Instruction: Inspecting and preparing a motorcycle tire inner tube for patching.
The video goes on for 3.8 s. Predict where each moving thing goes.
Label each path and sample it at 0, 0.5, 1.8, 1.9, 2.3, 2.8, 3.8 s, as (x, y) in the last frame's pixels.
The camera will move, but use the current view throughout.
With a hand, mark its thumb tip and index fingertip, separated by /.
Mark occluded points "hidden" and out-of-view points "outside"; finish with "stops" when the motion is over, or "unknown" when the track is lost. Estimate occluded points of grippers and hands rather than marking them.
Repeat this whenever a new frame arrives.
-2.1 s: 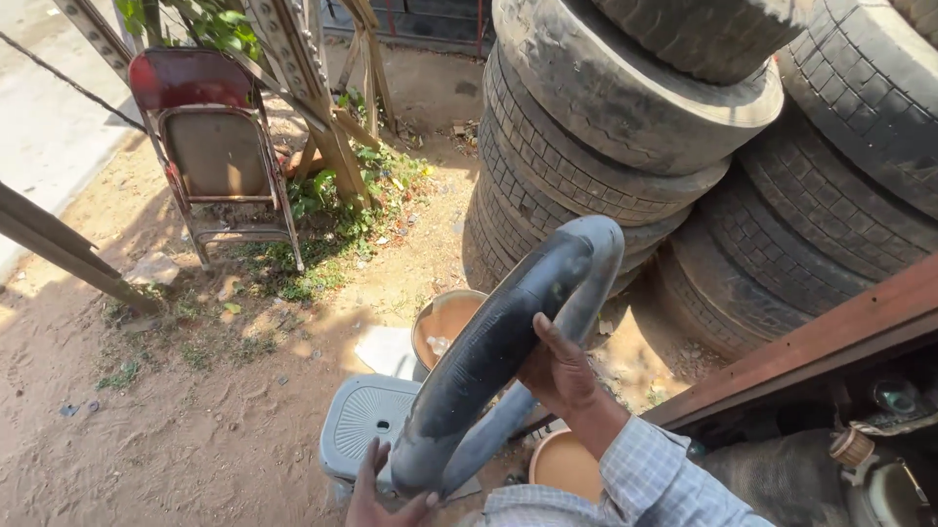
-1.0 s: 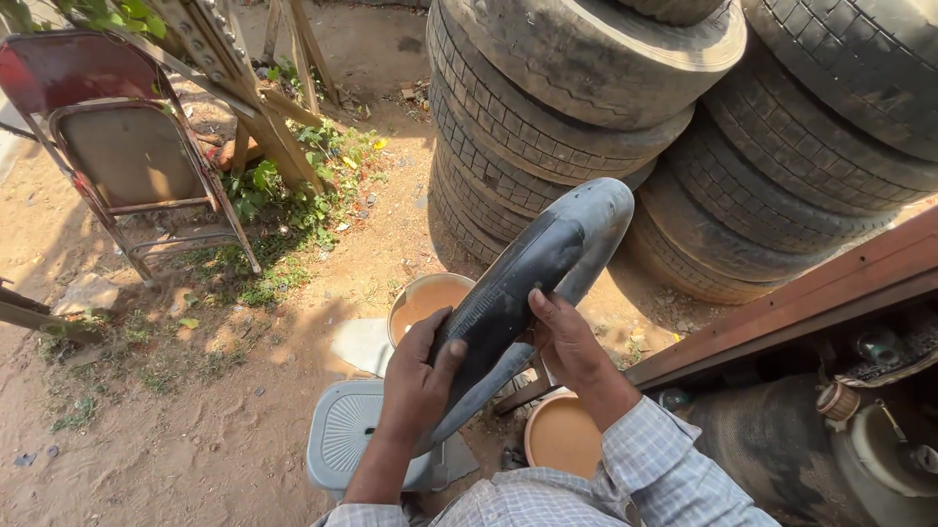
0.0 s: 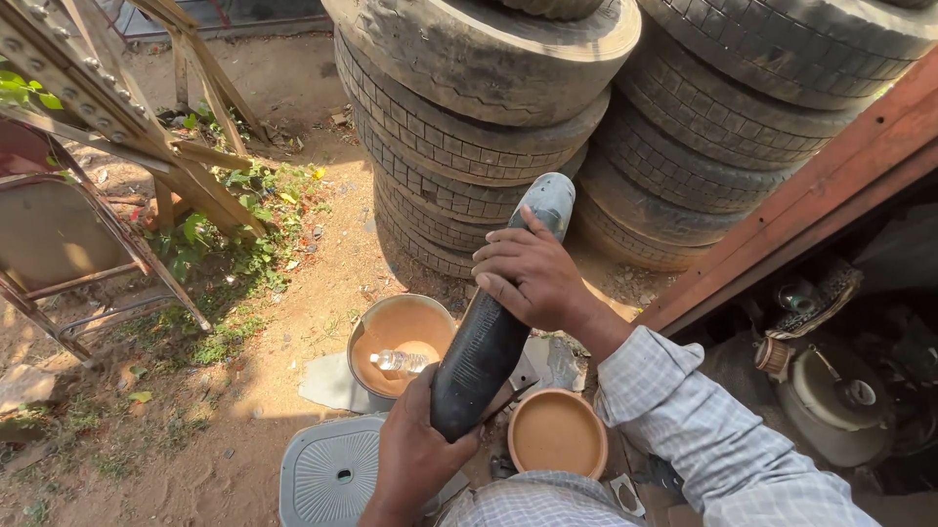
black rubber inner tube: (491, 337) (455, 319) (419, 327) (410, 347) (456, 433) (434, 421) (465, 415)
left hand: (479, 430)/(432, 363) (430, 436)/(387, 370) (427, 427)/(372, 380) (419, 411)/(359, 371) (375, 399)/(356, 398) (353, 420)/(335, 417) (229, 467)/(221, 435)
right hand: (481, 283)/(477, 277) (575, 215)/(533, 235) (406, 290)/(405, 249) (385, 321)/(385, 269) (420, 325)/(438, 251) (573, 313)/(577, 312) (593, 303)/(591, 257)

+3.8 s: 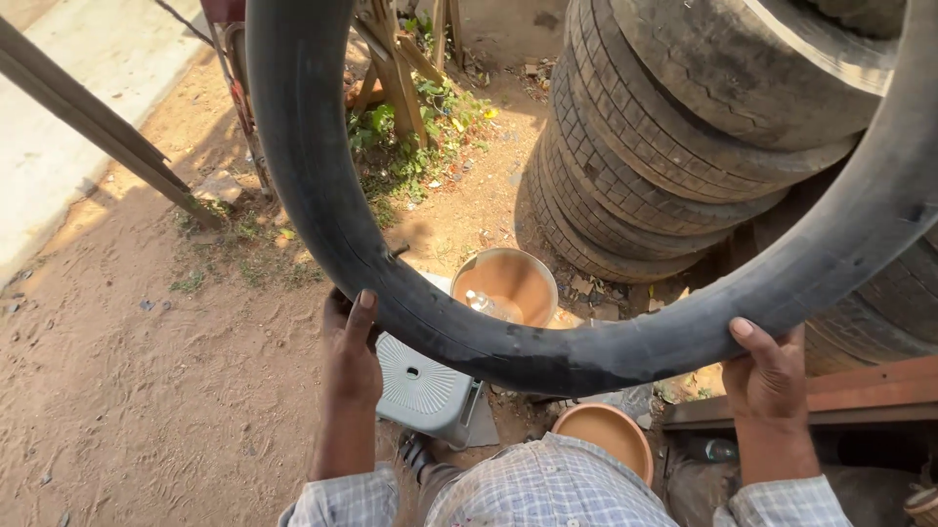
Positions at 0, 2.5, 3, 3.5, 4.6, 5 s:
black rubber inner tube: (564, 359) (576, 312) (624, 311) (619, 331) (611, 324) (625, 325)
small metal valve key: hidden hidden (503, 316) (487, 303) (474, 308) (472, 317)
left hand: (367, 298)/(361, 276) (398, 300)/(377, 295) (408, 309)/(388, 298) (416, 313)/(400, 304) (412, 319)/(398, 312) (418, 320)/(405, 313)

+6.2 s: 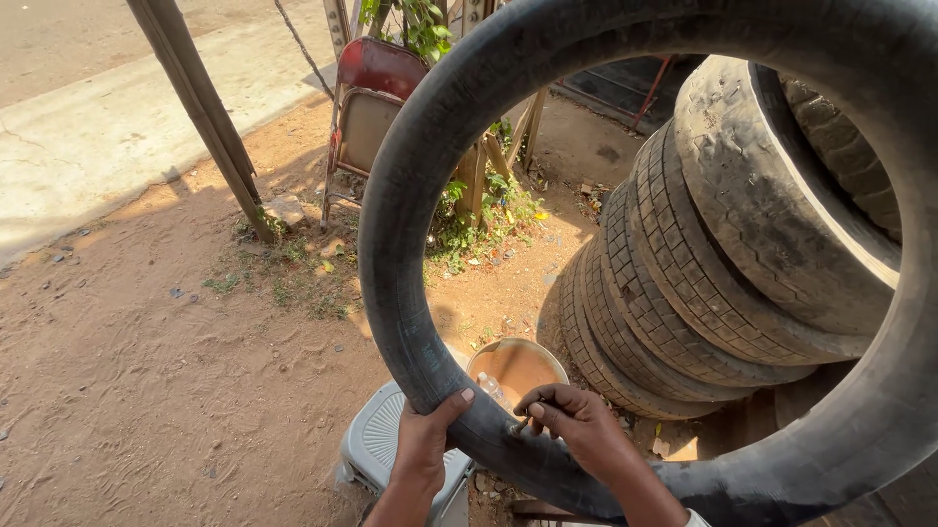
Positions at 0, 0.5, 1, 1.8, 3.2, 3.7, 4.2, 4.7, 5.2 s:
black rubber inner tube: (689, 490) (635, 463) (598, 441) (598, 425) (639, 437) stops
small metal valve key: (529, 417) hidden hidden hidden (509, 392) (508, 390) (508, 387) stops
left hand: (465, 396)/(453, 385) (435, 390)/(428, 373) (426, 378)/(431, 369) (430, 380)/(418, 363) (448, 392)/(438, 380) stops
right hand: (530, 409)/(521, 408) (503, 404)/(510, 400) (491, 399)/(489, 367) (485, 371)/(486, 363) (511, 376)/(506, 381) (513, 374)/(502, 374) (514, 375)/(503, 374) (508, 378)/(515, 378) (518, 368)/(497, 366)

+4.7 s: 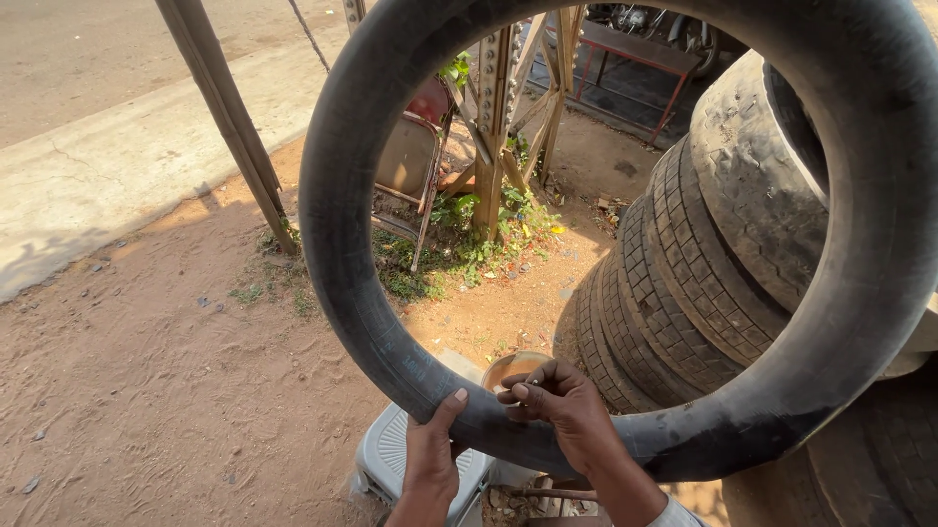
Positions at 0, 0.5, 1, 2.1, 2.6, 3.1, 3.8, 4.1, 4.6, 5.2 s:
black rubber inner tube: (652, 446) (654, 443) (659, 437) (548, 500) (543, 511) (543, 505) (523, 456) (519, 454) (512, 459) (509, 458)
small metal valve key: (525, 388) (524, 388) (546, 381) hidden hidden hidden hidden hidden hidden hidden
left hand: (462, 396)/(451, 386) (460, 396)/(451, 387) (449, 394)/(436, 379) (403, 388)/(392, 383) (410, 395)/(402, 396) (407, 383)/(396, 384) (426, 381)/(434, 371) (422, 376)/(430, 368) (413, 382)/(423, 371) (409, 384)/(416, 376)
right hand: (522, 384)/(528, 384) (531, 374)/(511, 372) (561, 366)/(541, 362) (710, 421)/(708, 427) (703, 429)/(697, 441) (700, 422)/(694, 439) (692, 409)/(684, 425) (698, 408)/(685, 417) (699, 405)/(688, 408) (692, 407)/(682, 406)

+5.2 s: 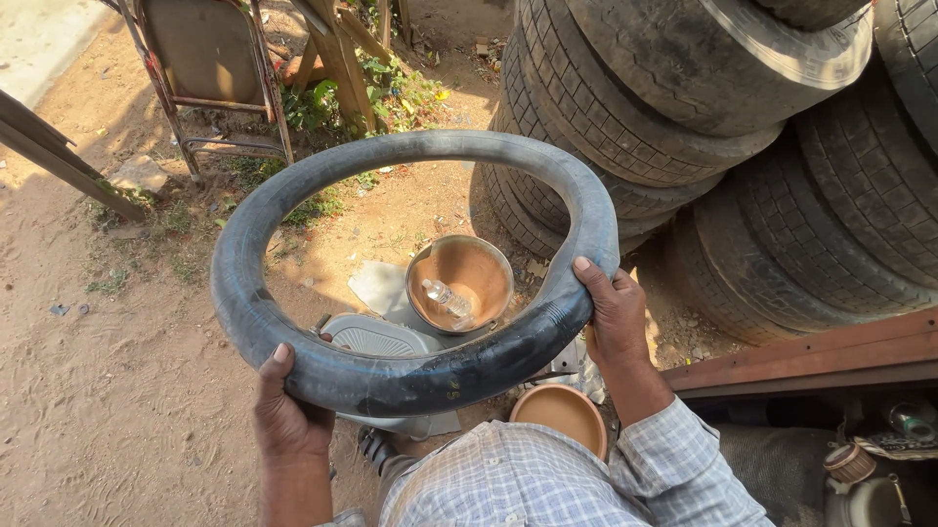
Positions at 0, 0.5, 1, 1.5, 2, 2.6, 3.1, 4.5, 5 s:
black rubber inner tube: (422, 381) (422, 382) (421, 383) (420, 426) (419, 420) (384, 379) (394, 366) (458, 296) (463, 298)
left hand: (284, 352)/(300, 333) (281, 354)/(295, 332) (279, 356)/(294, 338) (334, 423)/(352, 418) (382, 425)/(377, 418) (360, 363)/(364, 350) (351, 341)/(373, 330) (425, 375)/(428, 356) (437, 324)/(441, 326)
right hand: (584, 263)/(576, 264) (582, 266)/(576, 264) (568, 273)/(563, 280) (492, 370)/(509, 386) (482, 389)/(504, 414) (417, 420)/(433, 396) (434, 351)/(433, 369) (532, 233)/(521, 251) (514, 251)/(506, 269)

